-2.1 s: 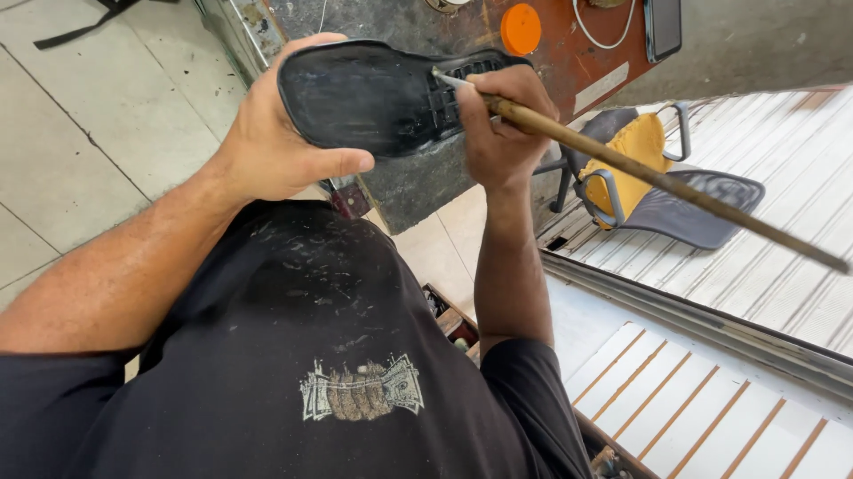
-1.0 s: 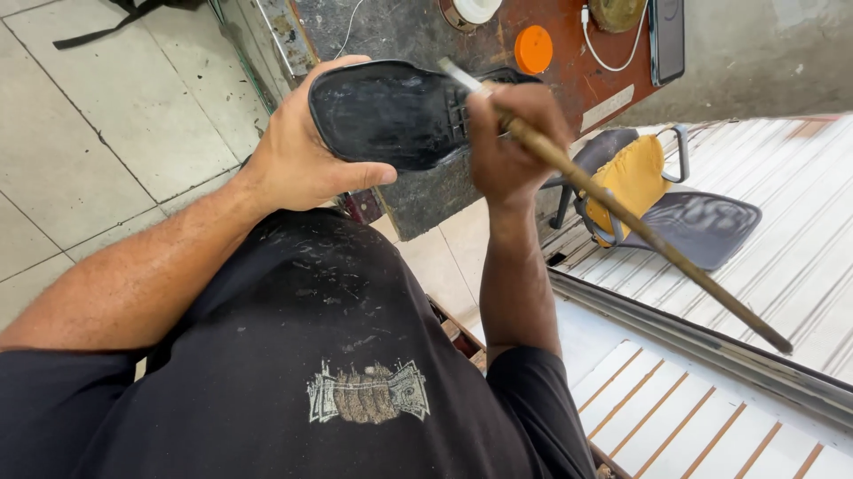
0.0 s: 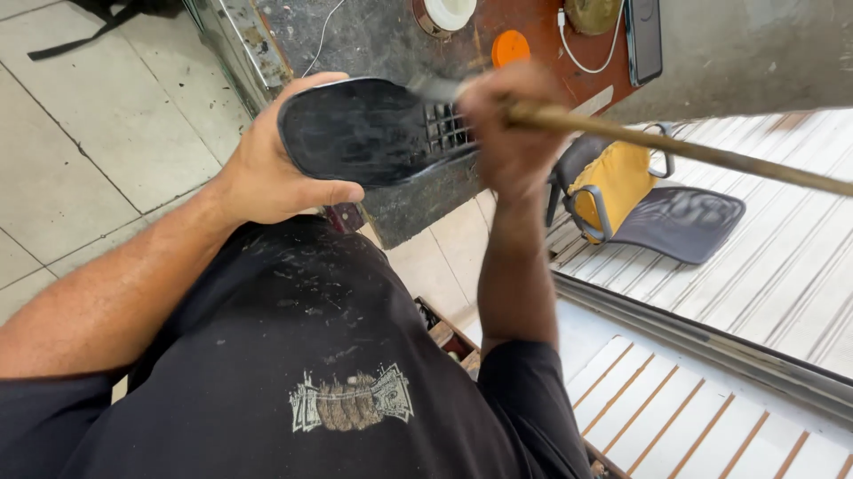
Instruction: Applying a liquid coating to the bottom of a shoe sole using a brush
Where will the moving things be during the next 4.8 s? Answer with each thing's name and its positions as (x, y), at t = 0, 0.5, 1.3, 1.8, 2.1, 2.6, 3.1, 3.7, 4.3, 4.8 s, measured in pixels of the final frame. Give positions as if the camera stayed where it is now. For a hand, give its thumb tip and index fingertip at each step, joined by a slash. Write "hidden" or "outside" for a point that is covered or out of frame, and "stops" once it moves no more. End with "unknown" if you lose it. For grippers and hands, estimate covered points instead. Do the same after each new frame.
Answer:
black rubber shoe sole: (389, 128) (398, 124) (390, 125) (394, 129) (395, 129) (390, 131) (408, 124) (412, 123) (385, 126) (399, 115)
long wooden-handled brush: (640, 138) outside (597, 138) (580, 208) (592, 197) (570, 208) (608, 207) (606, 211) (596, 174) outside
left hand: (359, 192)/(341, 79) (352, 177)/(322, 74) (362, 181)/(332, 73) (365, 186)/(346, 80) (365, 186)/(346, 81) (376, 185)/(358, 76) (376, 182)/(351, 70) (379, 182)/(357, 69) (370, 179)/(350, 74) (346, 164)/(322, 58)
right hand: (469, 89)/(476, 103) outside (480, 106)/(471, 117) (421, 107)/(437, 110) (434, 107)/(445, 112) (404, 124)/(413, 123) (468, 99)/(479, 107) (461, 122)/(475, 125) (404, 97)/(411, 106) outside

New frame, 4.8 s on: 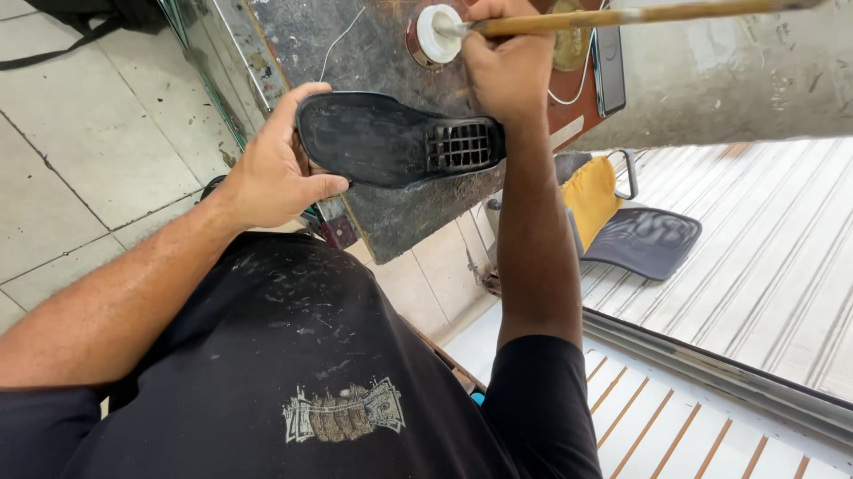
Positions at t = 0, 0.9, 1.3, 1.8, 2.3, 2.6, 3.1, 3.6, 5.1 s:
black rubber shoe sole: (397, 141) (387, 142) (384, 138) (433, 146) (385, 223) (381, 255) (373, 287) (300, 303) (288, 235)
long wooden-handled brush: (626, 16) (558, 125) (572, 165) (691, 158) (703, 199) (647, 207) (574, 207) (532, 255) (586, 36)
left hand: (346, 185)/(327, 87) (356, 183)/(340, 90) (358, 182)/(345, 88) (390, 124)/(429, 13) (354, 87)/(415, 134) (341, 137)/(390, 185) (335, 187)/(376, 214) (245, 189)/(315, 218) (236, 85)/(291, 140)
right hand: (474, 36)/(471, 19) (458, 95)/(436, 116) (412, 110)/(418, 108) (442, 68)/(471, 56) (473, 120)/(485, 124) (461, 159)/(467, 169) (430, 265)/(434, 265) (386, 202)/(405, 235) (500, 16)/(500, 17)

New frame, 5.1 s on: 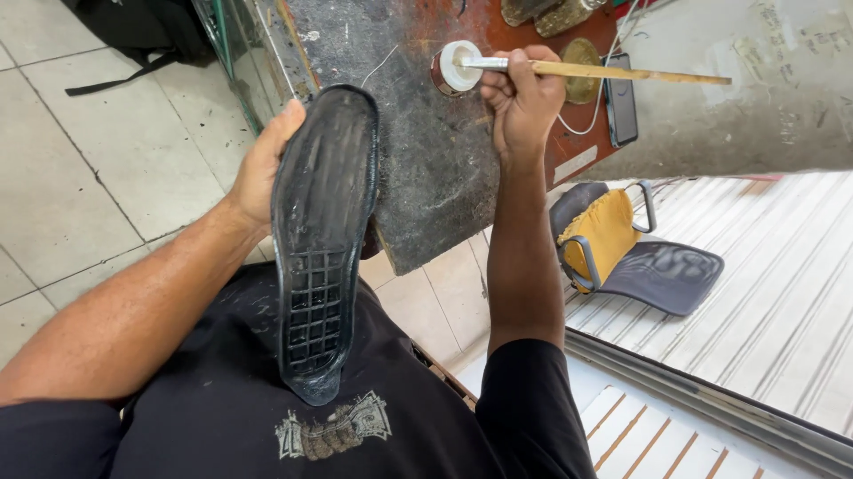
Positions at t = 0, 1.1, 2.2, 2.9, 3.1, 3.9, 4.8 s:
black rubber shoe sole: (323, 237) (323, 247) (316, 259) (309, 267) (305, 269) (303, 269) (312, 260)
long wooden-handled brush: (594, 71) (574, 282) (574, 224) (571, 233) (573, 239) (537, 234) (546, 208)
left hand: (290, 106)/(332, 154) (300, 109)/(349, 159) (289, 122)/(314, 196) (278, 128)/(314, 191) (282, 131)/(306, 188) (269, 132)/(318, 190) (271, 129)/(340, 175)
right hand: (517, 53)/(517, 54) (391, 148)/(399, 165) (416, 110)/(424, 124) (406, 124)/(417, 138) (408, 133)/(412, 146) (355, 215)/(373, 227) (381, 129)/(397, 137)

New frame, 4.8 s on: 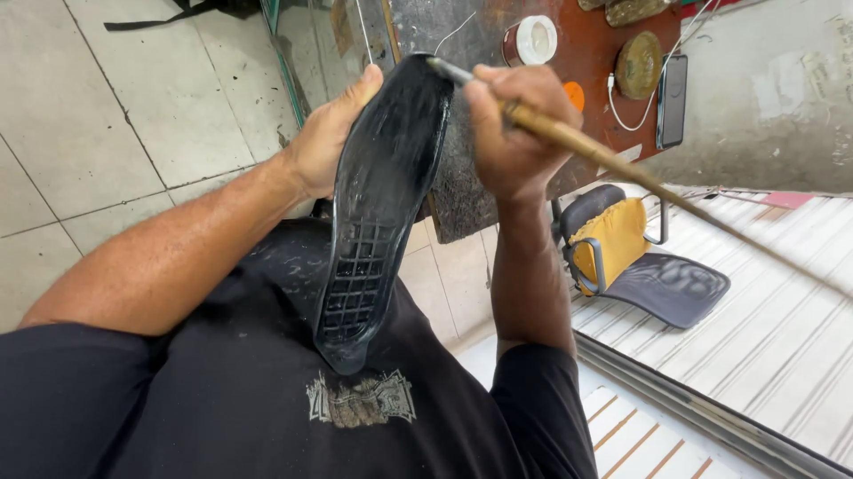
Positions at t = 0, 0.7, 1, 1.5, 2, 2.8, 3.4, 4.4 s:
black rubber shoe sole: (381, 210) (415, 217) (405, 202) (400, 199) (397, 198) (398, 195) (396, 198) (406, 198)
long wooden-handled brush: (640, 177) (710, 63) (723, 30) (683, 145) (600, 202) (598, 198) (622, 194) (652, 173)
left hand: (367, 72)/(418, 130) (403, 229)/(434, 203) (371, 160)/(425, 165) (362, 172)/(401, 137) (367, 171)/(392, 140) (374, 174)/(388, 139) (372, 168)/(385, 141) (400, 190)/(410, 138)
right hand: (481, 83)/(499, 92) (567, 42)/(574, 37) (570, 33)/(583, 27) (637, 102)/(629, 113) (491, 135)/(500, 133) (496, 123)/(502, 132) (501, 135)/(510, 139) (512, 130)/(521, 135)

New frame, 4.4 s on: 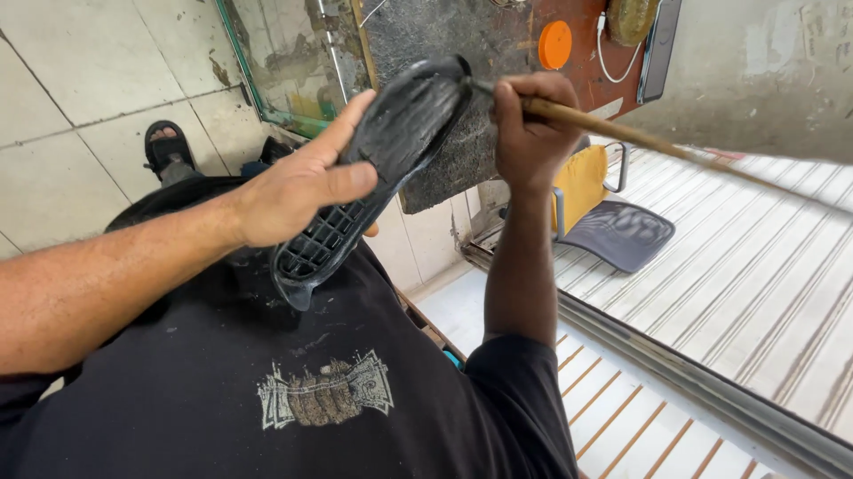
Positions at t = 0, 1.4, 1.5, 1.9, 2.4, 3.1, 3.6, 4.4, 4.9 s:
black rubber shoe sole: (373, 170) (367, 157) (362, 158) (365, 157) (367, 153) (399, 120) (391, 119) (396, 125) (398, 128)
long wooden-handled brush: (660, 148) (649, 133) (639, 129) (648, 96) (636, 85) outside (668, 49) (637, 119) (528, 147)
left hand: (366, 170)/(376, 87) (342, 132)/(354, 75) (335, 126)/(347, 80) (335, 127)/(350, 84) (335, 121)/(353, 78) (302, 78)/(394, 95) (314, 86)/(396, 100) (333, 121)/(388, 101) (341, 124)/(397, 114)
right hand: (501, 83)/(513, 89) (488, 72)/(493, 84) (459, 102)/(468, 110) (500, 64)/(510, 79) (445, 104)/(462, 110) outside (564, 59)/(576, 52) (481, 108)/(494, 111) (425, 112)/(437, 125)

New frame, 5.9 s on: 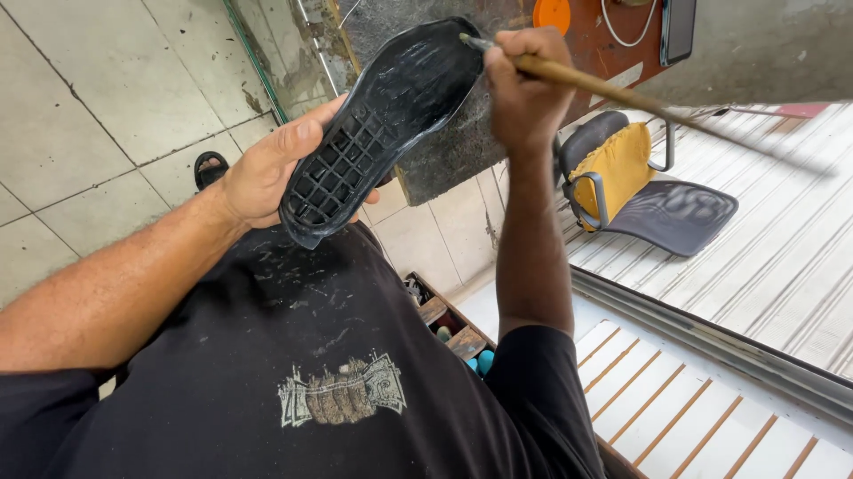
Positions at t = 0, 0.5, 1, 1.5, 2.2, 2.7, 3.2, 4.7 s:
black rubber shoe sole: (381, 128) (377, 124) (368, 116) (406, 126) (409, 113) (405, 115) (407, 116) (420, 106)
long wooden-handled brush: (645, 105) (590, 119) (542, 228) outside outside (561, 134) (481, 153) (673, 58)
left hand: (311, 130)/(377, 100) (311, 126)/(382, 109) (305, 118)/(371, 87) (319, 45)/(355, 101) (347, 206)/(327, 86) (348, 207)/(344, 105) (353, 204)/(347, 110) (369, 189)/(354, 91)
right hand: (495, 49)/(507, 53) (432, 126)/(436, 135) (377, 137)/(388, 154) outside outside (402, 145)/(425, 127) (418, 132)/(427, 152) outside/(531, 10)

